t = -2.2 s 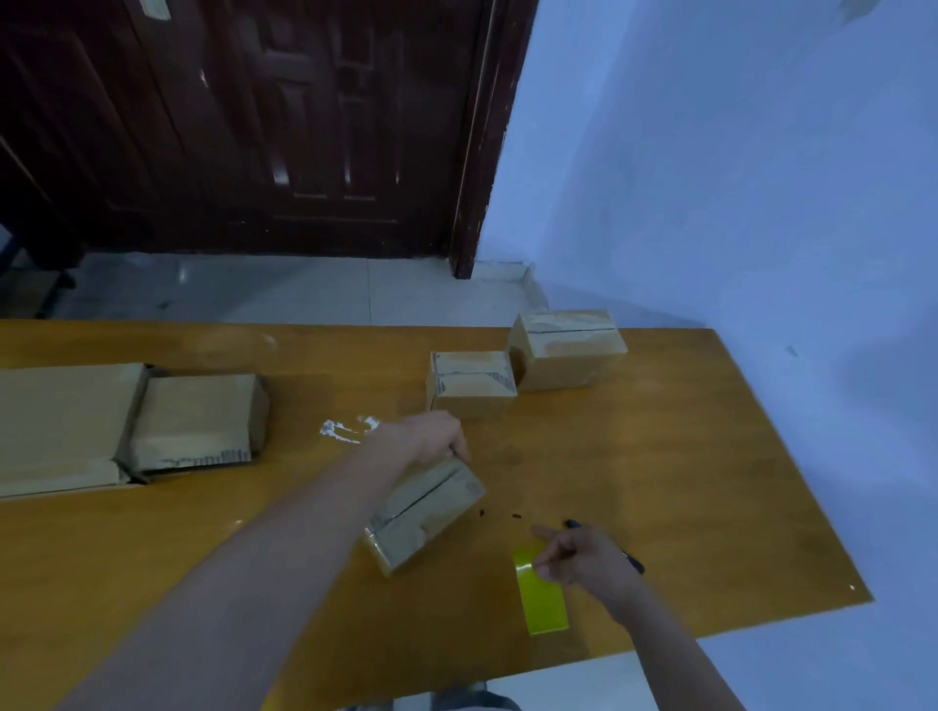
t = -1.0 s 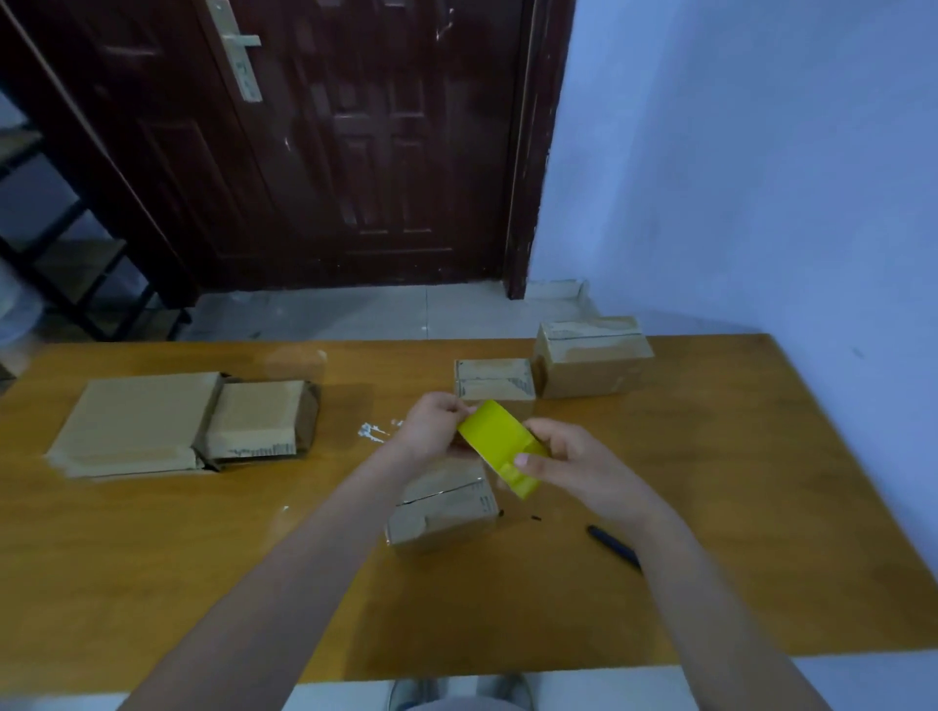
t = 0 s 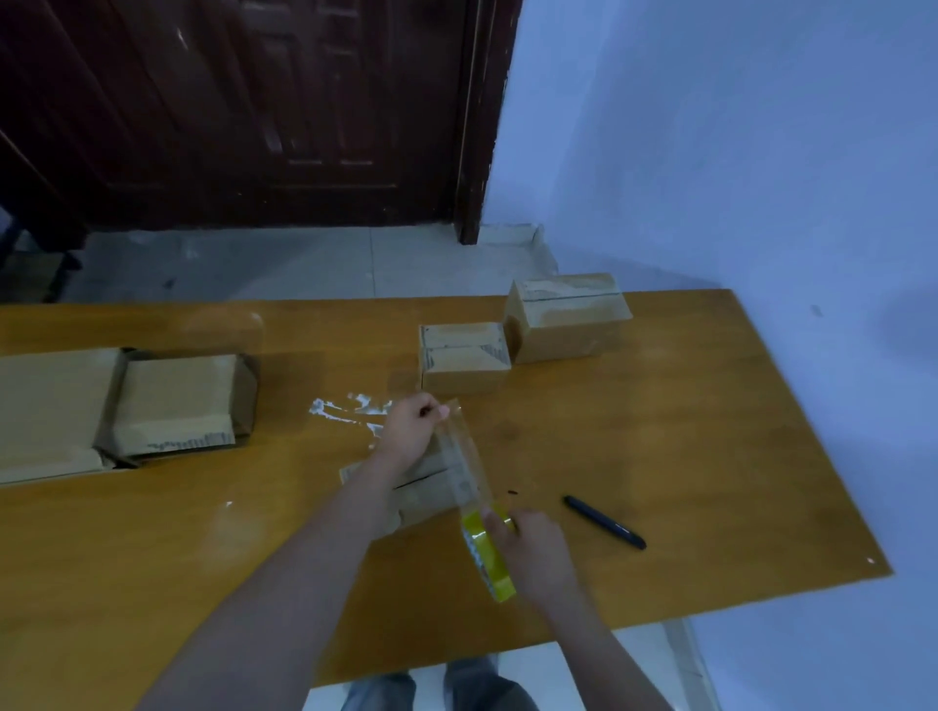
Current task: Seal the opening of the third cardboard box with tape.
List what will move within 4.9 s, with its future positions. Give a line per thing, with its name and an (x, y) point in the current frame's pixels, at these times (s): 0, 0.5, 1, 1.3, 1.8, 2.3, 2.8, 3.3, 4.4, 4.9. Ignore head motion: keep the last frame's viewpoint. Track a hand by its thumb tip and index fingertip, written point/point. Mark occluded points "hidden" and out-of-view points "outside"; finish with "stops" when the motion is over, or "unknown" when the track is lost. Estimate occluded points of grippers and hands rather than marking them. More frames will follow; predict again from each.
yellow tape roll: (490, 553) (488, 547) (485, 547) (476, 550) (474, 548) (470, 550) (476, 576) (483, 581) (482, 580) (475, 593)
black utility knife: (604, 522) (604, 522) (604, 522) (604, 522) (604, 522) (604, 522) (604, 522) (598, 503) (595, 525) (595, 525)
left hand: (444, 409)/(436, 424) (443, 406)/(443, 416) (440, 410)/(438, 424) (445, 421)/(438, 435) (435, 422)/(436, 419) (479, 505)/(443, 467) (482, 535)/(444, 461) (486, 538)/(450, 456) (484, 539)/(454, 459) (451, 496)/(445, 467)
right hand: (481, 505)/(514, 543) (481, 506)/(511, 542) (478, 504)/(509, 541) (475, 504)/(504, 538) (472, 500)/(473, 540) (468, 533)/(469, 551) (486, 531)/(469, 545) (598, 510)/(601, 517) (469, 524)/(463, 524) (465, 545)/(461, 551)

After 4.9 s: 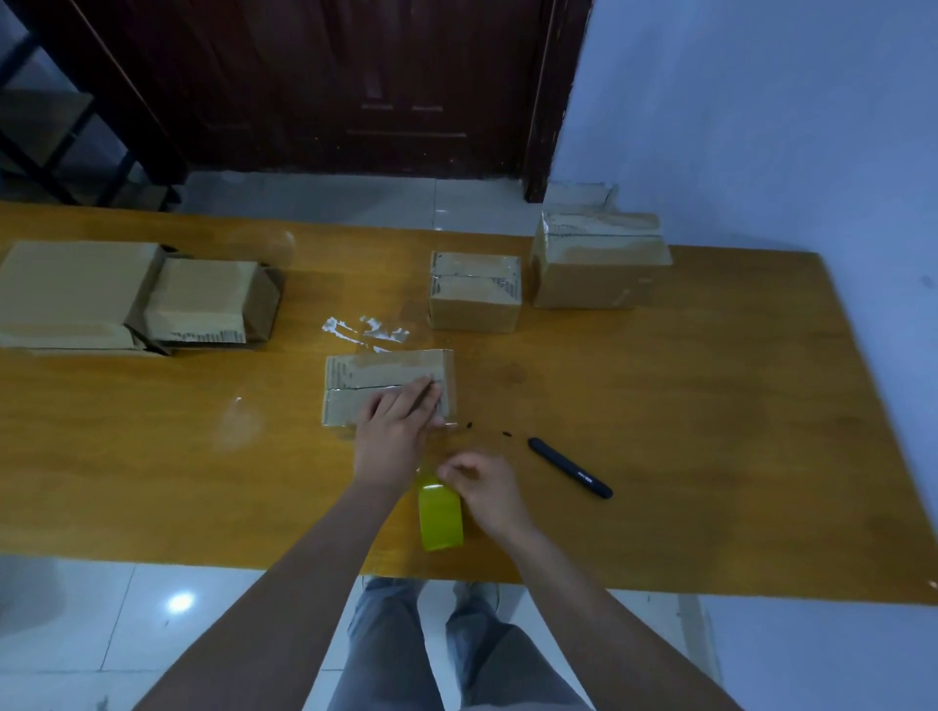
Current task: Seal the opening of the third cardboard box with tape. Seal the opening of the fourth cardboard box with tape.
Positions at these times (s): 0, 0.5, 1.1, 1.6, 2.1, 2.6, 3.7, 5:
yellow tape roll: (440, 515) (506, 476) (513, 494) (511, 490) (502, 498) (507, 489) (645, 403) (267, 334)
medium cardboard box: (388, 390) (388, 387) (383, 393) (385, 392) (379, 391) (378, 395) (613, 329) (617, 313)
left hand: (432, 418)/(432, 392) (453, 371)/(437, 353) (464, 359)/(447, 361) (437, 392)/(447, 389) (435, 442)/(430, 431) (412, 374)/(409, 369) (572, 315)/(551, 308) (31, 251)/(20, 256)
right hand: (437, 467)/(434, 473) (507, 444)/(502, 448) (518, 463)/(514, 468) (511, 455)/(505, 461) (502, 461)/(498, 468) (496, 446)/(502, 460) (640, 367)/(639, 369) (237, 297)/(225, 295)

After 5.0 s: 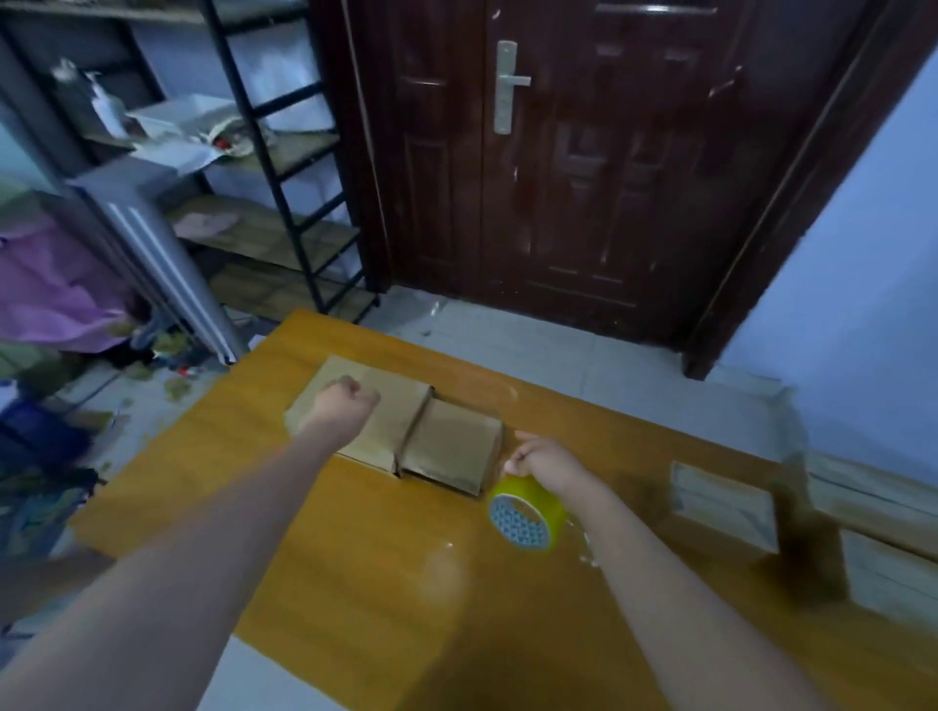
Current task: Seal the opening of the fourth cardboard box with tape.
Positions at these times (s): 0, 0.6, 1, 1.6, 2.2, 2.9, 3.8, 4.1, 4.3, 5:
yellow tape roll: (526, 513) (489, 509) (587, 589) outside outside outside outside outside outside (850, 580)
small printed cardboard box: (451, 446) (485, 447) (597, 566) (724, 637) (724, 637) (730, 618) (818, 695) stops
large flat cardboard box: (363, 413) (392, 421) (482, 508) (567, 563) (508, 509) stops
left hand: (373, 390)/(355, 385) (383, 420)/(338, 394) (477, 510)/(421, 445) (576, 563)/(523, 488) (623, 607)/(616, 573) (695, 633)/(639, 582) (623, 686)/(608, 628) (721, 647)/(677, 582) outside (739, 536)/(752, 551)
right hand: (508, 469)/(499, 464) (490, 481)/(489, 481) unknown

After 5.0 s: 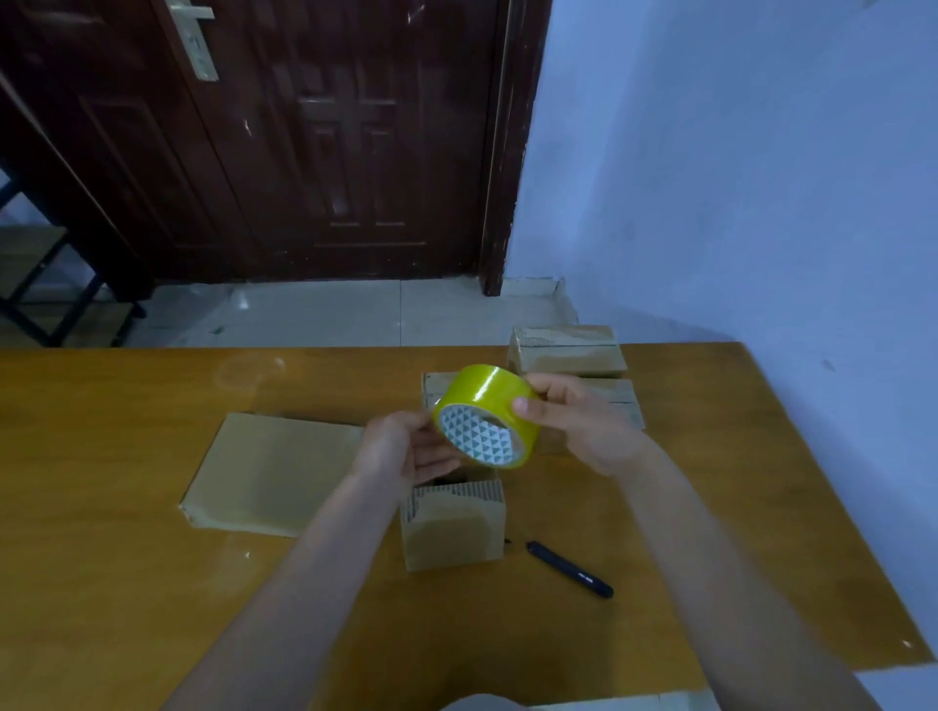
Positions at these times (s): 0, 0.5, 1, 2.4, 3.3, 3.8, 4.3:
yellow tape roll: (487, 416) (537, 512) (534, 581) (523, 523) (520, 522) (519, 532) (519, 595)
left hand: (430, 416)/(443, 424) (404, 448)/(411, 453) (402, 510)/(405, 521) (384, 520)/(379, 530) (380, 540)/(387, 556) (394, 538)/(398, 553) (395, 494)/(380, 496)
right hand: (500, 404)/(492, 406) (508, 493)/(528, 507) (497, 561)/(494, 572) (491, 517)/(503, 507) (487, 518)/(497, 504) (488, 521)/(506, 517) (514, 583)/(502, 588)

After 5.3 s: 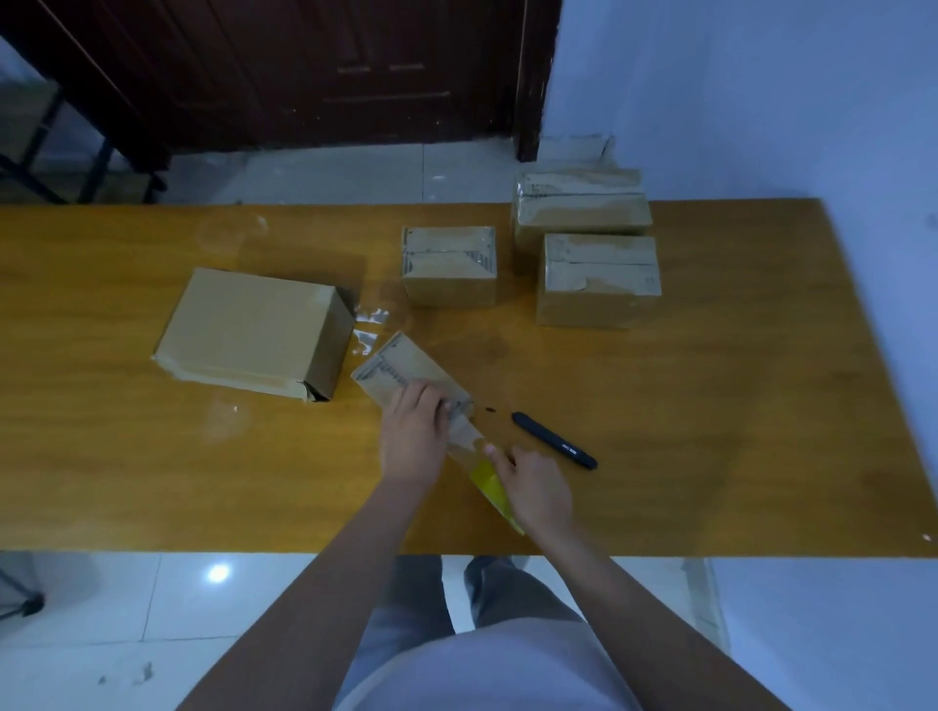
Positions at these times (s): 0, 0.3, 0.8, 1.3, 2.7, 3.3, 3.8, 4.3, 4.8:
yellow tape roll: (500, 494) (511, 491) (515, 494) (516, 490) (559, 445) (513, 342) (476, 454) (470, 465) (479, 466)
black utility knife: (554, 440) (554, 440) (529, 430) (556, 403) (545, 399) stops
small printed cardboard box: (412, 387) (412, 389) (411, 389) (415, 390) (423, 403) stops
left hand: (444, 399)/(444, 404) (497, 458)/(446, 411) (498, 460)/(440, 389) (497, 460)/(437, 392) (481, 386)/(441, 385) (478, 293)/(476, 311) (489, 327)/(462, 342) (483, 344)/(465, 364) (481, 348)/(465, 367)
right hand: (488, 442)/(508, 481) (533, 426)/(529, 439) (525, 437)/(517, 429) (556, 399)/(562, 399) (550, 410)/(545, 413) (517, 323)/(528, 321) (485, 406)/(491, 444) (475, 427)/(483, 460) (484, 429)/(486, 460)

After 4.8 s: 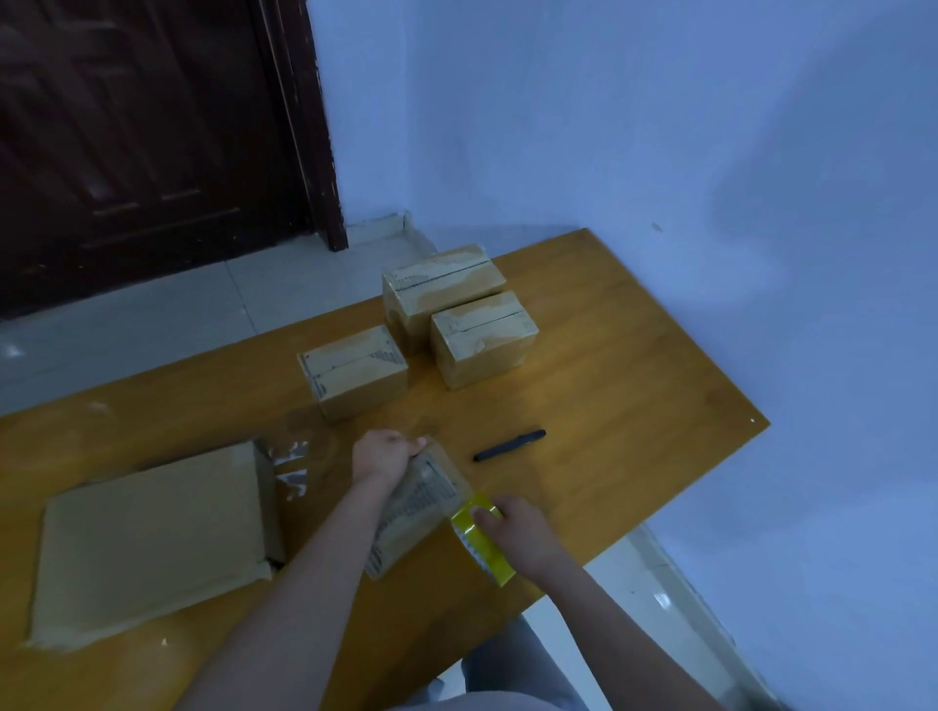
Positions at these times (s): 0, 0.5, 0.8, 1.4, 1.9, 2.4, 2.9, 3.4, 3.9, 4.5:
yellow tape roll: (484, 540) (476, 548) (452, 547) (449, 549) (461, 585) stops
black utility knife: (509, 446) (509, 446) (509, 446) (509, 446) (509, 446) (501, 471) (491, 540) (474, 540) (507, 494) (519, 488)
small printed cardboard box: (413, 507) (414, 503) (385, 492) (382, 509) (385, 505) (386, 500) (381, 511) (377, 515) (378, 514) (384, 505)
left hand: (425, 434)/(418, 458) (404, 440)/(406, 445) (414, 432)/(410, 439) (427, 509)/(421, 461) (454, 537)/(421, 457) (459, 538)/(422, 458) (464, 552)/(424, 461) (462, 554)/(422, 461) (460, 556)/(421, 460) (441, 513)/(422, 482)
right hand: (471, 504)/(488, 530) (467, 512)/(473, 537) (449, 514)/(455, 544) (445, 522)/(445, 553) (480, 507)/(481, 513) (507, 479)/(504, 486) (493, 532)/(474, 517) (475, 530)/(456, 515) (516, 495)/(515, 484) (446, 547)/(441, 546)

